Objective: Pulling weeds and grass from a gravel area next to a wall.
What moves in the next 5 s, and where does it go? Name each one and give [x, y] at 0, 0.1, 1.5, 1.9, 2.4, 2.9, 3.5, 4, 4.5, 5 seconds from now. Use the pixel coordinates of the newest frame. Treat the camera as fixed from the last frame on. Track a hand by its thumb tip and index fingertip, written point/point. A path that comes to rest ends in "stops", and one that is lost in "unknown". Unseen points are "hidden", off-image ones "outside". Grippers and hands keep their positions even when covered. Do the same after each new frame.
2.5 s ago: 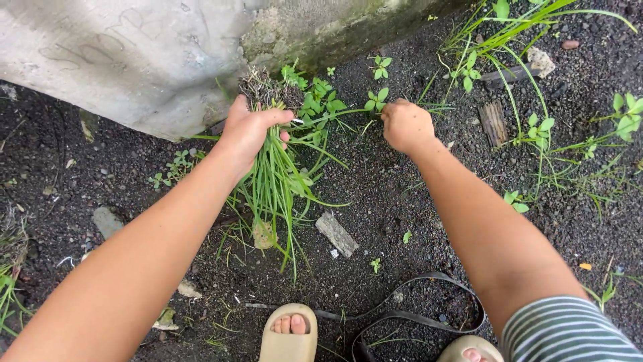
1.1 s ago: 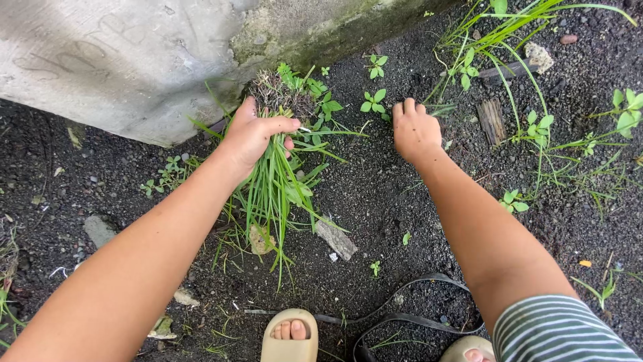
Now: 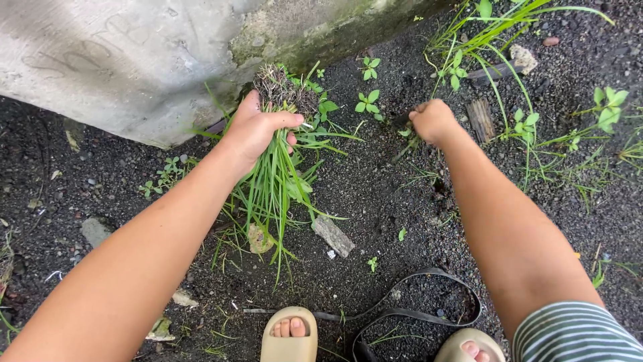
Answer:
bundle of grass and weeds with roots: [275, 153] [276, 154] [188, 215] [237, 180] [255, 171] [189, 161] [129, 216] [163, 221] [183, 218] [204, 211]
small grass sprig: [410, 135] [412, 125] [329, 130] hidden hidden hidden hidden hidden hidden hidden
handful of broadleaf weeds: [323, 105] [323, 105] [323, 105] [323, 105] [323, 105] [323, 105] [323, 105] [314, 88] [330, 111] [361, 62]
left hand: [298, 118]/[285, 101] [299, 119]/[285, 101] [164, 164]/[152, 156] [229, 145]/[230, 134] [254, 142]/[245, 128] [188, 130]/[172, 101] [133, 179]/[113, 152] [165, 191]/[145, 175] [186, 190]/[168, 172] [207, 183]/[192, 164]
right hand: [411, 114]/[414, 115] [416, 99]/[413, 108] [334, 119]/[334, 126] [241, 168]/[236, 129] [286, 179]/[266, 136] [318, 157]/[305, 145] [319, 122]/[318, 100] [311, 111]/[314, 112] [334, 101]/[331, 104] [366, 64]/[368, 63]

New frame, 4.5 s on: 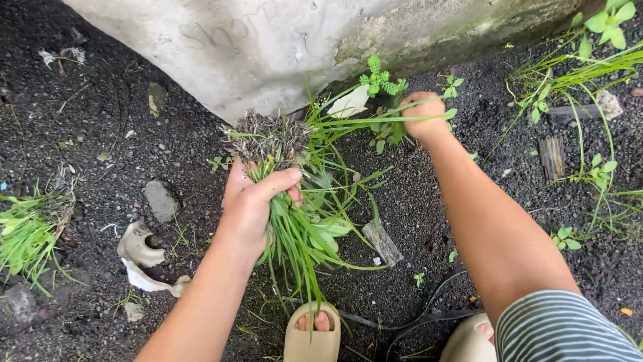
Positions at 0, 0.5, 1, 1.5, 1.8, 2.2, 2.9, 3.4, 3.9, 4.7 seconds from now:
bundle of grass and weeds with roots: [285, 201] [309, 199] [307, 199] [307, 197] [301, 197] [297, 197] [294, 200] [293, 202] [298, 203] [243, 199]
handful of broadleaf weeds: [400, 115] [453, 74] [450, 85] [448, 94] [443, 88] [417, 98] [427, 83] [407, 112] [415, 113] [397, 133]
left hand: [296, 175]/[276, 153] [320, 172]/[304, 151] [318, 173]/[303, 154] [315, 173]/[303, 156] [312, 173]/[300, 156] [310, 172]/[295, 156] [305, 175]/[293, 159] [304, 177]/[296, 163] [310, 178]/[296, 160] [242, 168]/[229, 159]
right hand: [406, 106]/[402, 108] [455, 78]/[455, 76] [429, 121]/[452, 114] [452, 87]/[452, 88] [448, 101]/[453, 89] [423, 109]/[423, 108] [402, 101]/[403, 77] [419, 100]/[418, 97] [418, 110]/[415, 114] [396, 126]/[402, 131]

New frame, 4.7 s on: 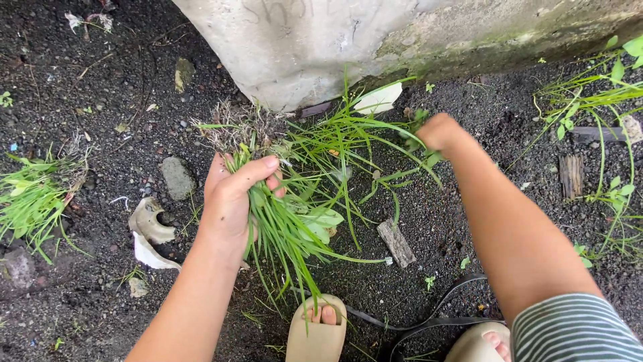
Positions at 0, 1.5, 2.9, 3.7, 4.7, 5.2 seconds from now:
bundle of grass and weeds with roots: [269, 191] [286, 173] [214, 159] [203, 141] [252, 162] [244, 167]
handful of broadleaf weeds: [422, 141] [308, 127] hidden hidden hidden hidden
short grass tuft: [380, 183] [380, 183] [380, 183] [380, 183] [380, 183] [386, 202]
left hand: [272, 160]/[259, 150] [280, 143]/[268, 153] [203, 120]/[190, 108] [188, 92]/[179, 76] [253, 124]/[236, 99] [241, 130]/[221, 106]
right hand: [419, 134]/[424, 140] [290, 173]/[291, 153] [362, 149]/[362, 146] [407, 108]/[407, 109] [392, 157]/[398, 161] [375, 186]/[384, 189]

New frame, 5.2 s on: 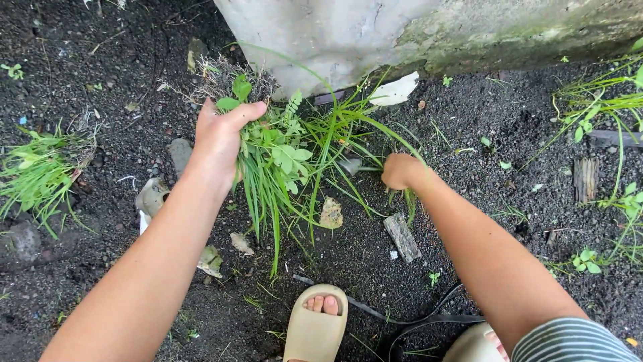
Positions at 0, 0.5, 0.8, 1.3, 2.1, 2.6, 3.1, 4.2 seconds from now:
bundle of grass and weeds with roots: [261, 146] [260, 146] [254, 141] [292, 157] [230, 151] [116, 134] [244, 160] [233, 154]
short grass tuft: [400, 187] [399, 134] [411, 112] [361, 93] hidden hidden hidden hidden
long grass tuft: [340, 123] [340, 123] [340, 123] [340, 123] [340, 123] [340, 123] [324, 133] [338, 136]
left hand: [260, 108]/[241, 85] [260, 110]/[242, 88] [250, 103]/[232, 81] [297, 121]/[274, 103] [209, 101]/[208, 104] [50, 71]/[57, 71] [234, 113]/[224, 108] [220, 106]/[204, 103]
right hand: [387, 177]/[396, 181] [406, 128]/[409, 128] [414, 140]/[418, 140] [368, 86]/[356, 81] [315, 147]/[298, 109] [400, 153]/[404, 152] [352, 132]/[353, 122] [376, 78]/[378, 80]

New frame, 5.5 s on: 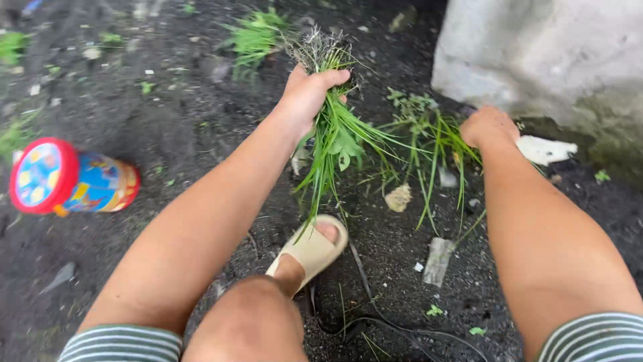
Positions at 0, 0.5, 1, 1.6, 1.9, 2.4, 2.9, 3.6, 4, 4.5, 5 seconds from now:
bundle of grass and weeds with roots: [332, 116] [329, 77] [388, 124] [352, 138] [350, 145] [353, 147] [352, 142] [349, 136] stops
long grass tuft: [457, 146] [471, 153] [500, 172] [456, 179] [442, 163] [360, 124] hidden hidden hidden hidden hidden
long grass tuft: hidden hidden hidden hidden [443, 99] [443, 99] [443, 99] [461, 111] [471, 113] [450, 105] [450, 115]
left hand: [346, 73]/[331, 65] [336, 26]/[311, 18] [394, 82]/[377, 78] [356, 100]/[344, 88] [353, 111]/[341, 98] [363, 102]/[338, 99] [351, 99]/[332, 100] [352, 96]/[337, 92] stops
right hand: [473, 126]/[485, 122] [473, 122]/[483, 116] [500, 109]/[497, 114] [448, 149]/[452, 152] [442, 127]/[439, 132] [365, 115]/[369, 104] [404, 118]/[396, 113] [455, 141]/[460, 137] [460, 137]/[454, 136] [430, 134]/[441, 132] [436, 126]/[437, 129]

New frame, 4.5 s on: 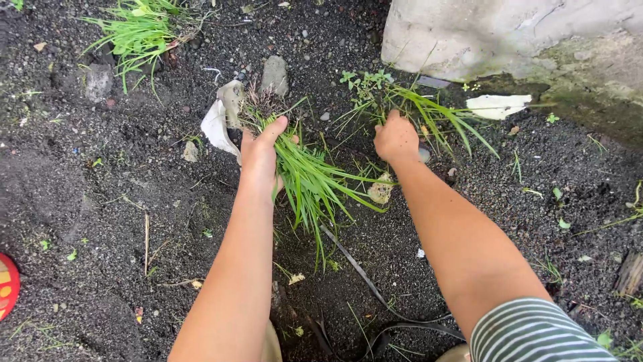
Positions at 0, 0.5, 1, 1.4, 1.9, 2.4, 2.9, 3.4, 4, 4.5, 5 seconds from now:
bundle of grass and weeds with roots: [293, 163] [292, 162] [298, 161] [305, 165] [307, 172] [287, 177] [228, 129] [249, 164] [264, 171] [286, 168] [299, 169]
long grass tuft: [404, 113] [405, 122] [417, 110] [413, 143] [370, 142] [267, 207] hidden hidden hidden hidden hidden
thin grass tuft with seed heads: [442, 111] [442, 111] [442, 111] [442, 111] [442, 111] [442, 111] [442, 111] [422, 114] [430, 123] [430, 134] [401, 137]
left hand: [284, 119]/[256, 115] [281, 118]/[258, 113] [282, 118]/[264, 113] [287, 121]/[263, 124] [293, 130]/[277, 120] [271, 120]/[272, 120] [196, 86]/[195, 87] [225, 117]/[201, 123] [243, 124]/[228, 123] [267, 122]/[254, 122] [284, 123]/[273, 118]
right hand: [378, 127]/[389, 121] [383, 116]/[384, 117] [395, 52]/[389, 63] [400, 102]/[393, 101] [362, 105]/[359, 109] [290, 168]/[278, 135] [353, 118]/[345, 107] [401, 80]/[409, 81] [412, 86]/[414, 89] [417, 111]/[415, 114] [368, 100]/[367, 104]

